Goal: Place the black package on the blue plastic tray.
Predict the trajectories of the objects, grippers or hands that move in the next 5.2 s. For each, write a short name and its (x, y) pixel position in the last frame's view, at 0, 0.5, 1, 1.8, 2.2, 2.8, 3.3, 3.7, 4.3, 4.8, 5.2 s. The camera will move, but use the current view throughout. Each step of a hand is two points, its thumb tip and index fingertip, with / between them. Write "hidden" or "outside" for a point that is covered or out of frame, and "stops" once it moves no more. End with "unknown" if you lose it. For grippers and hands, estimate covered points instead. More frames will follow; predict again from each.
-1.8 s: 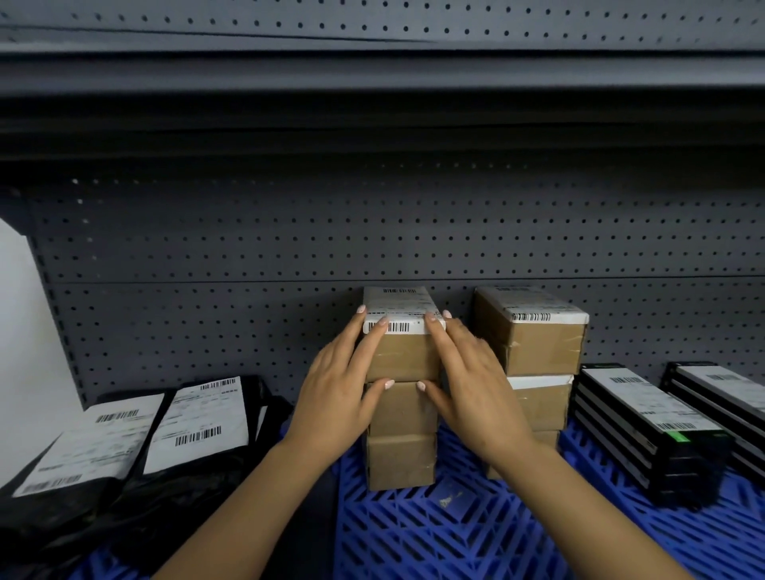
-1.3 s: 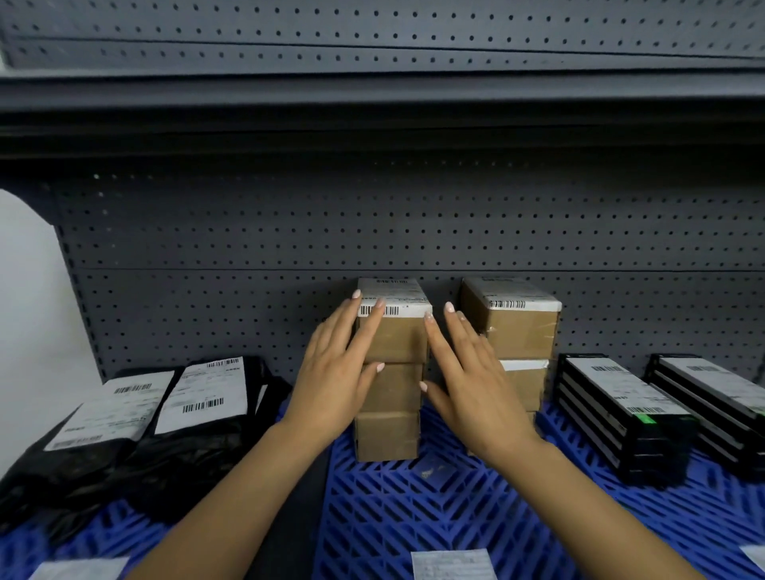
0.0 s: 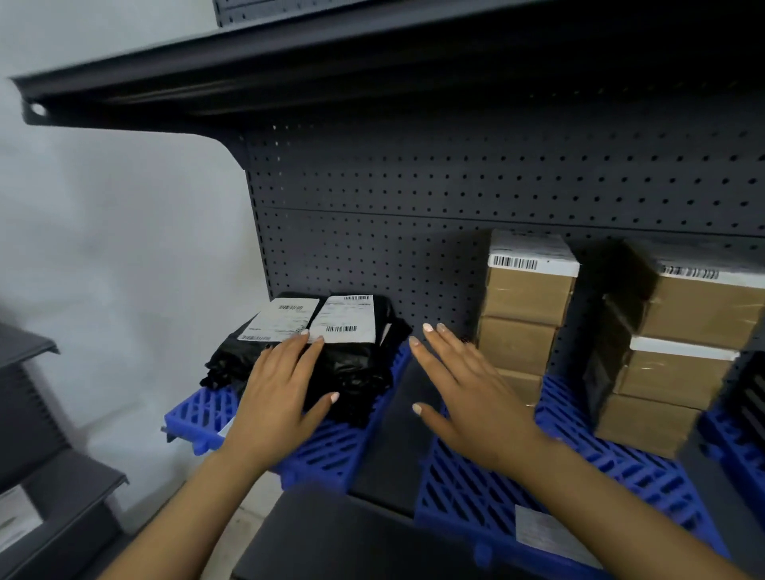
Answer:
left hand: (335, 389)/(317, 343) (317, 375)/(322, 335) (308, 388)/(322, 328) (323, 386)/(329, 326) (321, 388)/(332, 333) (306, 368)/(334, 327) (316, 376)/(335, 328) (332, 360)/(342, 324) (332, 365)/(337, 327) (273, 361)/(281, 320) (236, 358)/(254, 333)
right hand: (414, 400)/(415, 333) (328, 384)/(353, 324) (324, 379)/(350, 326) (341, 384)/(362, 328) (341, 386)/(358, 330) (331, 387)/(363, 344) (355, 372)/(361, 334) (370, 380)/(375, 352) (376, 387)/(376, 348) (296, 364)/(315, 321) (237, 373)/(261, 337)

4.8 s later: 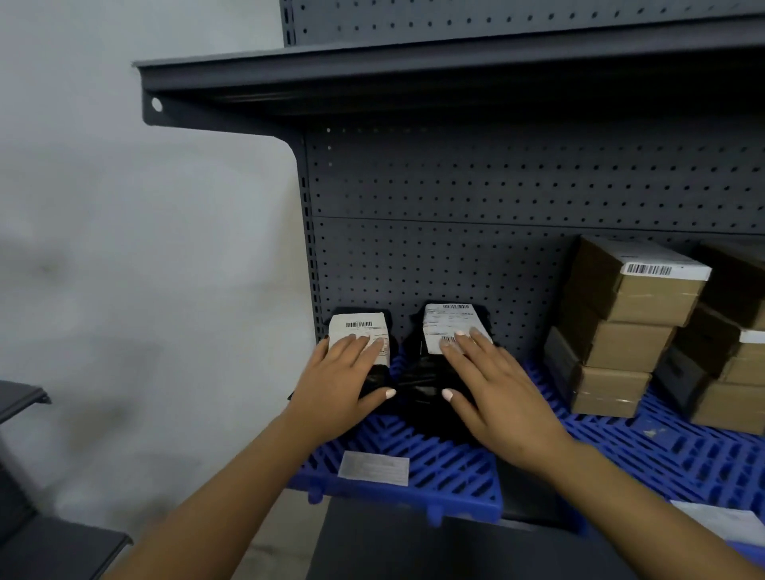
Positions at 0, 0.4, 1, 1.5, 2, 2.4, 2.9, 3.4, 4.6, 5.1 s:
black plastic package with cream label: (357, 350) (357, 350) (347, 352) (344, 351) (341, 352) (336, 351) stops
left hand: (392, 388)/(378, 341) (333, 388)/(338, 357) (322, 400)/(329, 348) (312, 385)/(318, 348) (306, 385)/(317, 351) (303, 380)/(316, 345) (301, 380)/(315, 343) (302, 379)/(319, 343) (416, 389)/(426, 332) (447, 392)/(449, 336)
right hand: (446, 389)/(444, 340) (358, 405)/(365, 361) (363, 422)/(366, 366) (357, 417)/(355, 363) (364, 403)/(348, 360) (344, 391)/(344, 357) (359, 409)/(356, 379) (353, 394)/(353, 365) (460, 396)/(487, 337) (468, 406)/(482, 346)

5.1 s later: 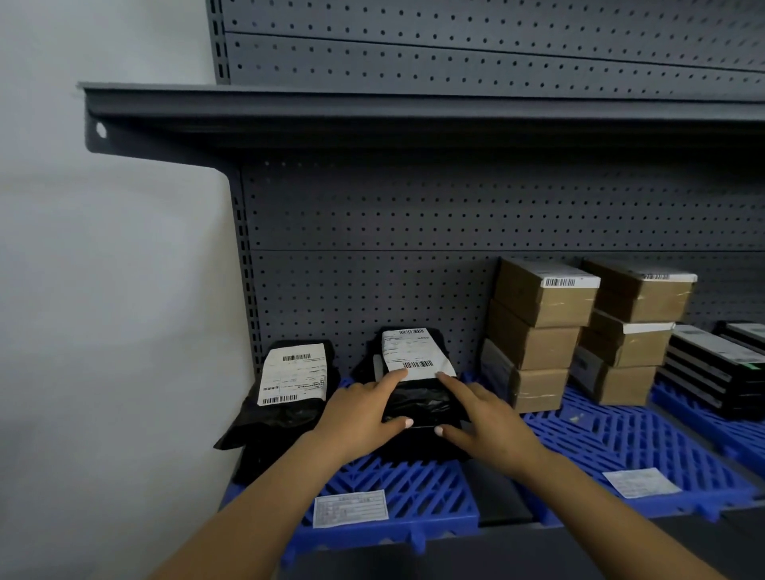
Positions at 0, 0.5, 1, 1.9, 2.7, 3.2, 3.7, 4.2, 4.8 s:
left hand: (415, 413)/(409, 358) (414, 423)/(405, 363) (411, 426)/(400, 364) (319, 434)/(305, 372) (267, 447)/(275, 395) (267, 430)/(280, 391) (262, 427)/(280, 393) (274, 420)/(279, 365) (387, 437)/(384, 366)
right hand: (435, 423)/(439, 364) (437, 426)/(435, 362) (436, 425)/(431, 362) (362, 425)/(359, 356) (307, 438)/(294, 387) (310, 433)/(294, 382) (313, 436)/(296, 385) (307, 437)/(303, 375) (431, 451)/(421, 379)

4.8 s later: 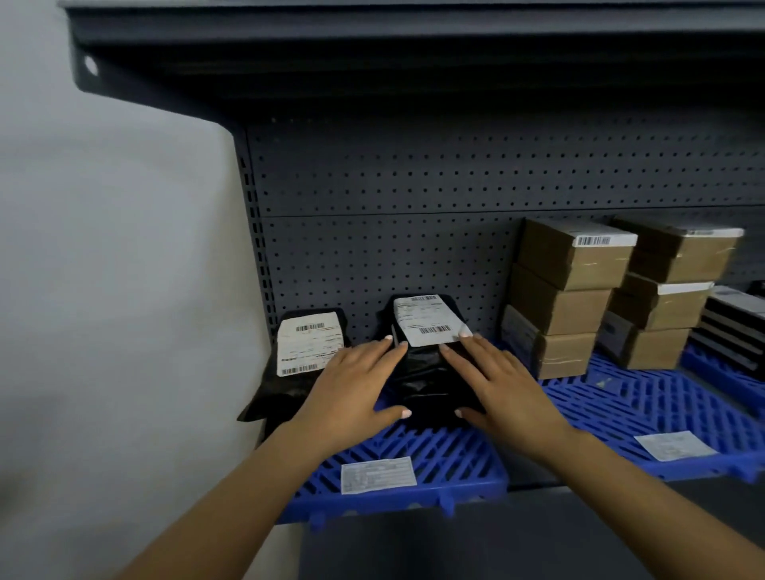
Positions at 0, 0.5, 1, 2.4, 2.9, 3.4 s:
left hand: (413, 405)/(407, 333) (428, 404)/(422, 337) (444, 399)/(431, 317) (574, 355)/(540, 287) (554, 342)/(529, 288) (567, 325)/(554, 262)
right hand: (457, 417)/(446, 346) (461, 404)/(446, 344) (466, 403)/(460, 337) (608, 342)/(647, 277) (584, 340)/(617, 283) (610, 326)/(646, 266)

